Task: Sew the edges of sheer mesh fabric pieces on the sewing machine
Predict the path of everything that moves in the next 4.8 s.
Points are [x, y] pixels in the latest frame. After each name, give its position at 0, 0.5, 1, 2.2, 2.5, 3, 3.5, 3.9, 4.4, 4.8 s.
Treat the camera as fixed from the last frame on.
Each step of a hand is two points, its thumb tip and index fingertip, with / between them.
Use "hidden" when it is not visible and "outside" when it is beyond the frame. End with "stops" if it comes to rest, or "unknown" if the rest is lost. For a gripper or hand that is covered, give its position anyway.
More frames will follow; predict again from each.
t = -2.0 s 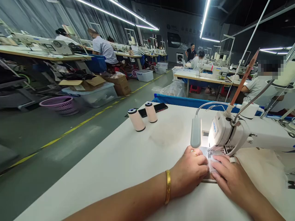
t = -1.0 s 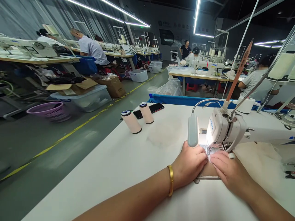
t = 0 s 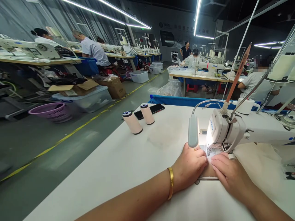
sheer pale mesh fabric piece: [209, 155] [208, 152] [205, 147] hidden hidden hidden hidden hidden hidden hidden
sheer pale mesh fabric piece: [164, 134] [164, 134] [164, 134] [164, 134] [164, 134] [167, 139] [173, 166] [208, 188] [216, 206] [204, 213]
left hand: [205, 160]/[207, 165] [203, 154]/[205, 158] [208, 136]/[204, 139] [152, 123]/[156, 127] [151, 126]/[155, 124] [165, 143]/[165, 127] unknown
right hand: [216, 164]/[210, 168] [217, 160]/[210, 155] [217, 160]/[209, 154] [175, 120]/[177, 126] [174, 122]/[177, 125] [177, 125]/[181, 124] [190, 176]/[190, 175] [234, 192]/[227, 185] [227, 194]/[221, 185] outside

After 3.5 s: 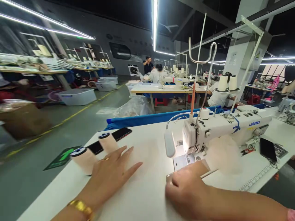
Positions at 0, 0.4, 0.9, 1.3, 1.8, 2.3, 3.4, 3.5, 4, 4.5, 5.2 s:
sheer pale mesh fabric piece: [154, 190] [192, 191] [201, 202] [191, 209] [201, 204] [198, 191] [197, 187] stops
right hand: [175, 192]/[175, 190] [214, 184]/[207, 181] [208, 188]/[202, 183] [204, 216]/[200, 220] [199, 195]/[201, 192] [206, 186]/[208, 184] [193, 172]/[197, 176] [193, 172]/[197, 177] [194, 173]/[197, 179] [195, 173]/[197, 179] [194, 166]/[197, 171]

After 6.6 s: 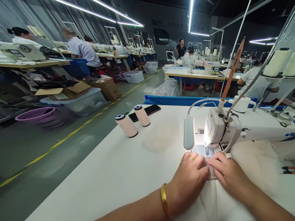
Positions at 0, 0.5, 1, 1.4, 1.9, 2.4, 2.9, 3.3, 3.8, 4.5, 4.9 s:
sheer pale mesh fabric piece: [211, 187] [211, 185] [210, 184] [211, 184] [211, 184] [210, 179] [212, 165] [212, 159] [211, 164] [211, 167] [210, 164]
left hand: [204, 170]/[204, 177] [205, 166]/[207, 169] [204, 163]/[208, 165] [205, 163]/[208, 164] [203, 164]/[205, 167] [208, 181]/[207, 171] [202, 165]/[206, 169] [204, 164]/[206, 167] [211, 170]/[203, 177] [209, 172]/[211, 179] [207, 164]/[209, 169]
right hand: [218, 165]/[207, 166] [219, 163]/[209, 162] [219, 159]/[210, 157] [218, 159]/[209, 155] [218, 159]/[209, 154] [215, 172]/[210, 166] [218, 163]/[212, 169] [219, 156]/[220, 170] [218, 161]/[219, 174] [213, 175]/[221, 183] [214, 167]/[214, 174]

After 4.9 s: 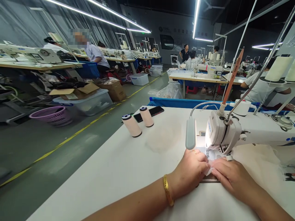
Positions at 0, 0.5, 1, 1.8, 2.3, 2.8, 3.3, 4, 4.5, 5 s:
sheer pale mesh fabric piece: [210, 167] [210, 164] [209, 168] [209, 164] [209, 161] [207, 159] [210, 169] [210, 174] stops
left hand: [208, 167]/[209, 172] [206, 166]/[209, 172] [205, 170]/[207, 175] [203, 165]/[205, 170] [203, 159]/[205, 165] [205, 167]/[200, 162] [209, 182]/[201, 178] [206, 179]/[205, 176] stops
right hand: [215, 170]/[215, 177] [215, 165]/[214, 175] [214, 176]/[215, 181] [215, 169]/[211, 169] [215, 165]/[211, 162] [217, 166]/[210, 161] [220, 171]/[215, 178] [220, 173]/[211, 175] [220, 173]/[210, 172] [219, 171]/[209, 172]

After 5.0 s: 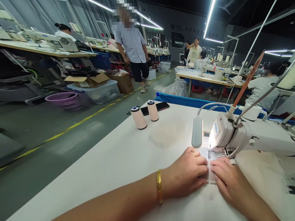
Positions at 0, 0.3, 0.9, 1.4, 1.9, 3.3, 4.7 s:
sheer pale mesh fabric piece: [211, 174] [212, 173] [212, 170] [211, 169] [210, 162] [205, 169] [207, 178]
left hand: [207, 182]/[206, 178] [207, 188]/[210, 182] [208, 178]/[208, 176] [205, 177]/[209, 183] [202, 168]/[208, 173] [198, 178]/[196, 180] [204, 169]/[203, 172]
right hand: [219, 174]/[209, 173] [220, 172]/[211, 173] [222, 173]/[210, 171] [221, 178]/[212, 182] [220, 172]/[211, 174] [215, 176]/[202, 169] unknown

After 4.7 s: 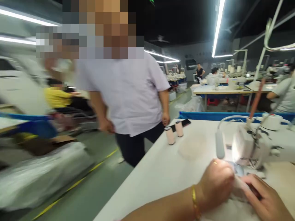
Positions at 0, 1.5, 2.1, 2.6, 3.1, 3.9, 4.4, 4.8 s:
sheer pale mesh fabric piece: [238, 192] [241, 192] [238, 193] [240, 195] outside [243, 205] [243, 200] [246, 202]
left hand: [233, 181]/[233, 184] [233, 175]/[241, 177] [233, 180]/[239, 183] [234, 178]/[238, 184] outside [235, 183]/[233, 192] [236, 185]/[239, 185] [236, 187]/[239, 183]

